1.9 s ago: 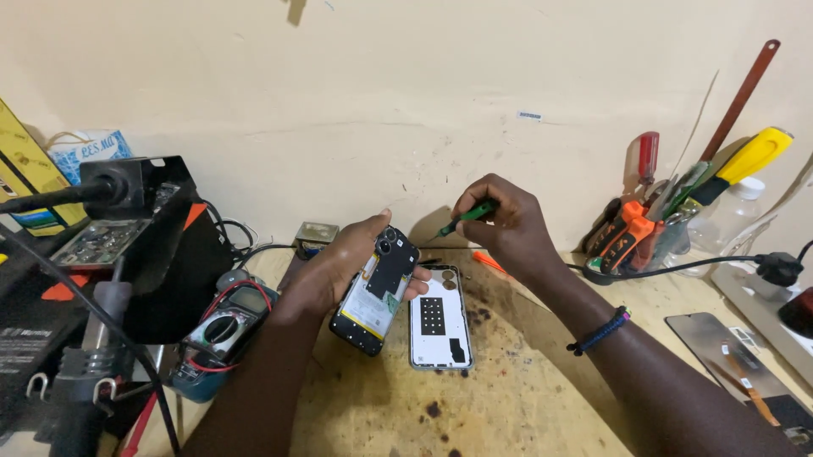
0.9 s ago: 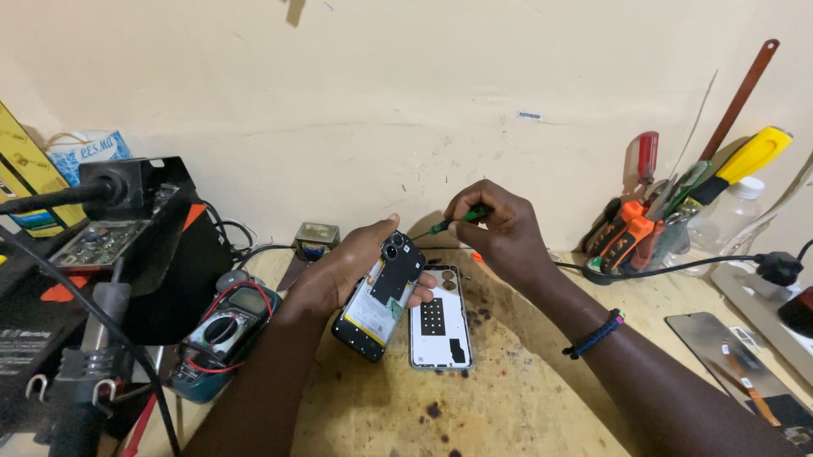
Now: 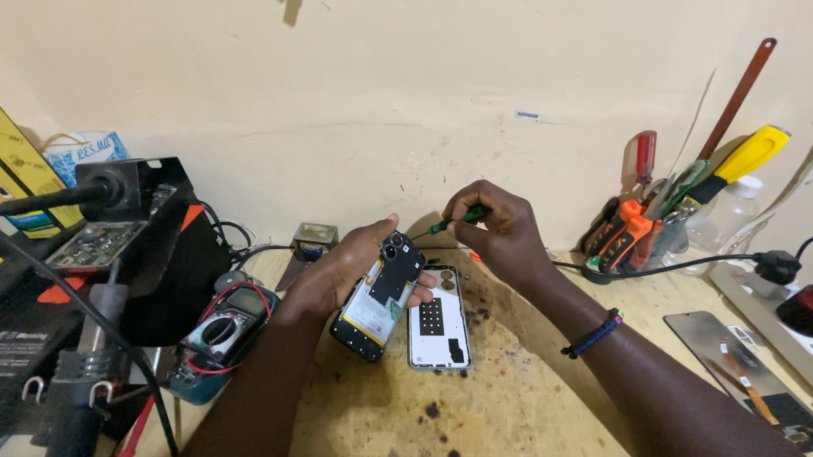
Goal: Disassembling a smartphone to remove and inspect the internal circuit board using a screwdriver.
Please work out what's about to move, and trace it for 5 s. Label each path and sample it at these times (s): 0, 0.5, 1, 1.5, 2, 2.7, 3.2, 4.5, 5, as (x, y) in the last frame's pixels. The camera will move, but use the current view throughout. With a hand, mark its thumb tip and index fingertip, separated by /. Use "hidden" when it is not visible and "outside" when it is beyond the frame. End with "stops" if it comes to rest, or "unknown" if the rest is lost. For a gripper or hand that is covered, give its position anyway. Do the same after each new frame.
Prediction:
green precision screwdriver: (450, 221) (447, 224) (447, 221) (452, 221) (451, 220) (452, 222) (454, 223) (456, 250) (454, 215)
left hand: (399, 220)/(424, 266) (397, 217)/(423, 266) (396, 218)/(422, 267) (397, 216)/(423, 265) (399, 218)/(423, 266) (399, 218)/(425, 268) (401, 218)/(427, 270) (402, 221)/(426, 271) (402, 213)/(440, 249)
right hand: (447, 229)/(452, 219) (445, 217)/(449, 208) (445, 231)/(444, 210) (451, 229)/(452, 211) (450, 227)/(452, 212) (448, 230)/(453, 217) (450, 228)/(454, 216) (457, 250)/(451, 233) (452, 219)/(466, 210)

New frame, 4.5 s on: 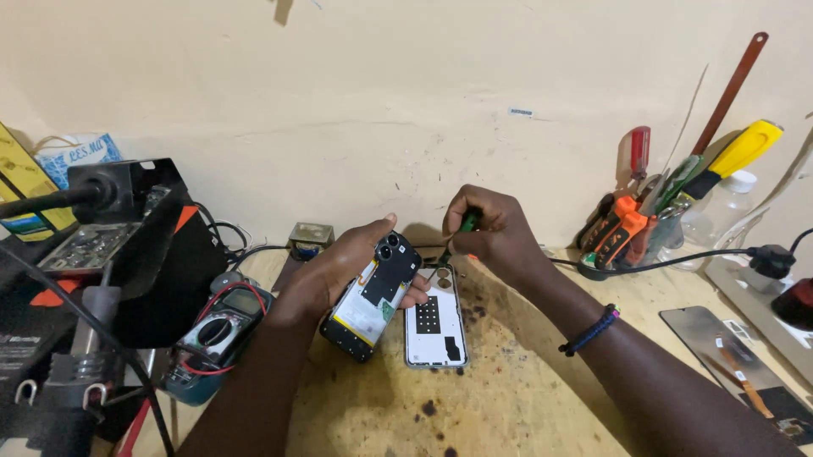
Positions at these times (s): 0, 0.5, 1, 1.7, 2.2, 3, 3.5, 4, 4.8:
green precision screwdriver: (451, 248) (448, 213) (447, 216) (441, 218) (438, 216) (438, 214) (439, 215) (438, 213) (446, 212)
left hand: (397, 220)/(422, 269) (397, 211)/(436, 246) (397, 213)/(438, 246) (393, 213)/(435, 242) (396, 217)/(426, 255) (392, 216)/(426, 242) (389, 216)/(425, 242) (392, 215)/(423, 253) (390, 216)/(422, 246)
right hand: (452, 247)/(446, 231) (446, 216)/(460, 208) (446, 219)/(458, 212) (436, 221)/(439, 217) (441, 213)/(428, 188) (451, 221)/(440, 189) (441, 207)/(441, 201) (433, 222)/(446, 186) (446, 220)/(448, 200)

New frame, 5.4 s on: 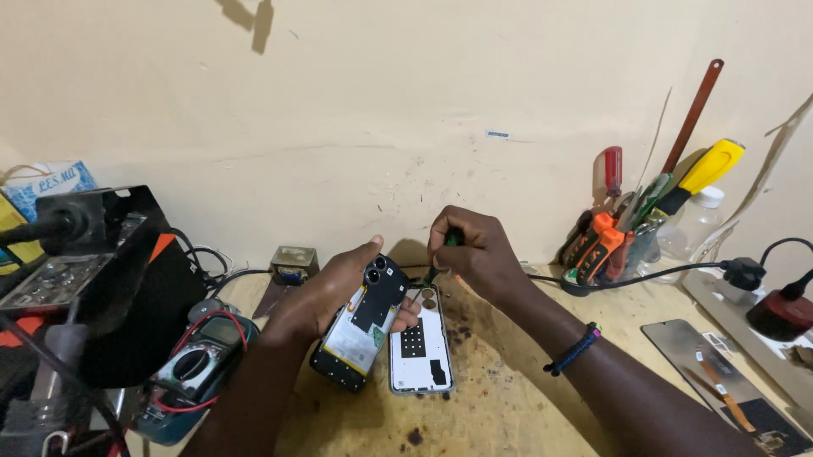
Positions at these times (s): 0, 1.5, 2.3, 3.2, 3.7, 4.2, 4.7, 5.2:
opened smartphone with exposed battery: (361, 322) (366, 317) (366, 313) (368, 308) stops
green precision screwdriver: (434, 265) (412, 254) (410, 251) (407, 245) stops
left hand: (382, 240)/(410, 293) (376, 232)/(415, 277) (377, 230)/(408, 270) (373, 232)/(402, 263) (364, 222)/(406, 253) stops
right hand: (434, 258)/(430, 250) (414, 254)/(415, 247) (411, 257)/(403, 248) (409, 239)/(394, 222) (409, 261)/(409, 223) (413, 245)/(408, 223) (413, 240)/(413, 231) (413, 256)/(409, 234)

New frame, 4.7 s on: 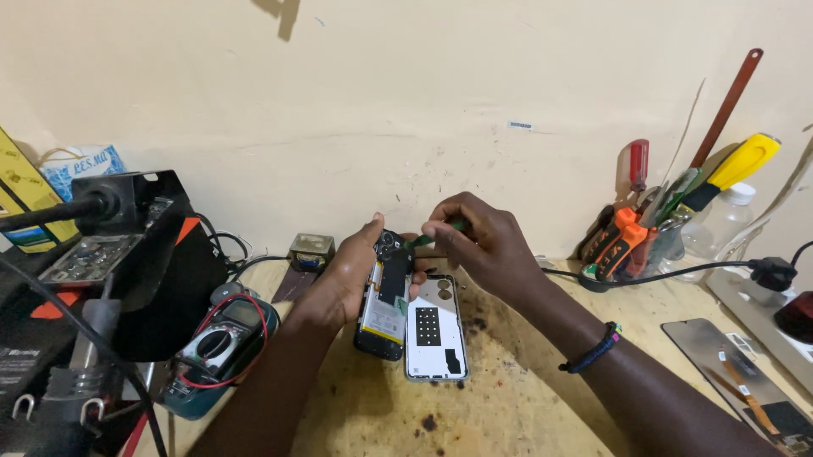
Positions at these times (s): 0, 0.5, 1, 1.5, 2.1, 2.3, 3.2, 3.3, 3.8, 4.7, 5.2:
green precision screwdriver: (429, 236) (431, 235) (448, 236) (447, 264) (458, 230) (454, 230) (446, 236) (443, 235) stops
left hand: (377, 219)/(417, 243) (380, 219)/(419, 240) (379, 219)/(416, 248) (397, 225)/(426, 281) (394, 218)/(429, 269) (396, 218)/(434, 268) (391, 221)/(427, 269) (391, 217)/(430, 267) (379, 219)/(416, 262) stops
right hand: (432, 232)/(433, 223) (432, 248)/(429, 226) (448, 244)/(445, 228) (443, 263)/(441, 252) (457, 238)/(463, 226) (453, 237)/(460, 228) (450, 239)/(447, 230) (439, 235)/(438, 216) (445, 222)/(437, 215) (436, 245)/(437, 209) (442, 234)/(439, 214)

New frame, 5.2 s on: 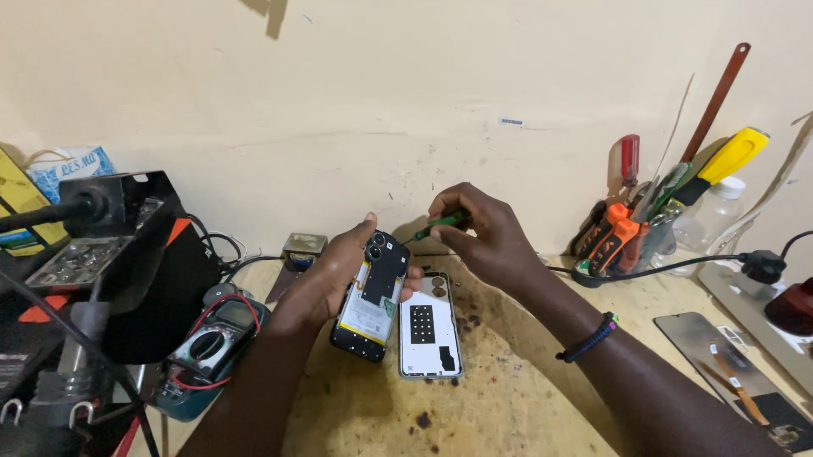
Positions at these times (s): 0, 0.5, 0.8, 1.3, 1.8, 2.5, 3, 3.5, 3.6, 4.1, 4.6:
opened smartphone with exposed battery: (371, 296) (366, 293) (365, 294) (366, 298) (367, 301) (369, 289) (367, 284) (369, 286) (368, 286) (369, 278) (390, 254)
green precision screwdriver: (433, 227) (442, 229) (440, 227) (441, 230) (446, 257) (492, 268) (512, 305) stops
left hand: (376, 217)/(409, 261) (371, 216)/(406, 259) (373, 214)/(411, 262) (379, 218)/(411, 266) (387, 216)/(418, 270) (378, 208)/(416, 254) (363, 209)/(406, 247) (364, 212)/(406, 248) (364, 210)/(406, 247) (354, 204)/(400, 236) (355, 182)/(412, 198)
right hand: (435, 230)/(432, 210) (442, 234)/(439, 218) (444, 231)/(437, 220) (438, 233)/(437, 225) (444, 255)/(437, 248) (470, 240)/(464, 238) (444, 280)/(439, 272) (427, 294)/(437, 288) (424, 289)/(435, 286) (426, 291)/(426, 294) (427, 245)/(422, 248)

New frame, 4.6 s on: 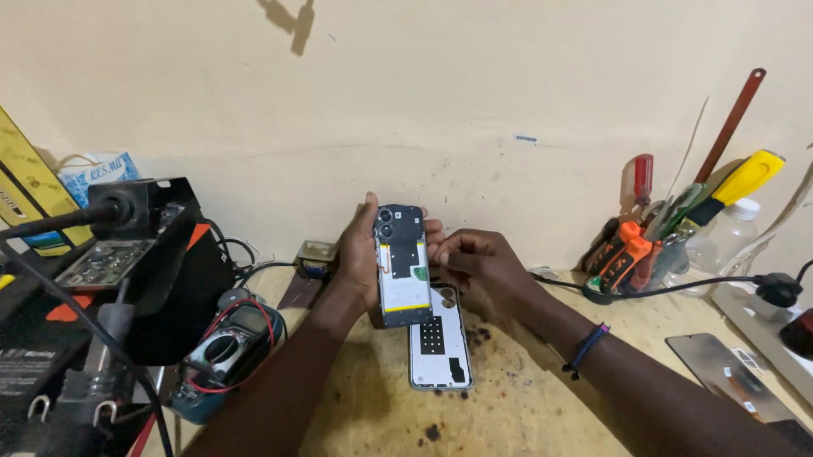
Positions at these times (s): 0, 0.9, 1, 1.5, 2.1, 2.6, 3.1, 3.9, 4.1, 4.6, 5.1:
opened smartphone with exposed battery: (403, 265) (411, 271) (409, 269) (402, 266) (380, 255) (396, 265) (416, 279) (414, 279) (413, 279) (408, 281) (404, 291)
black metal tweezers: hidden hidden hidden (435, 282) (424, 276) (458, 253) (481, 213) (453, 217) (450, 214) (461, 229) (458, 237)
left hand: (371, 194)/(426, 211) (379, 198)/(439, 209) (378, 198)/(437, 209) (371, 194)/(427, 206) (345, 184)/(401, 195) (362, 194)/(418, 207) (379, 204)/(441, 219) (383, 205)/(440, 221) (382, 205)/(439, 219) (388, 207)/(436, 217) (398, 212)/(440, 234)
right hand: (440, 259)/(435, 261) (453, 262)/(447, 265) (451, 259)/(446, 262) (499, 258)/(497, 254) (437, 274)/(439, 268) (463, 229)/(464, 226) (461, 224)/(458, 230) (469, 222)/(462, 206) (473, 220)/(459, 210) (463, 244)/(451, 220) (464, 237)/(452, 233)

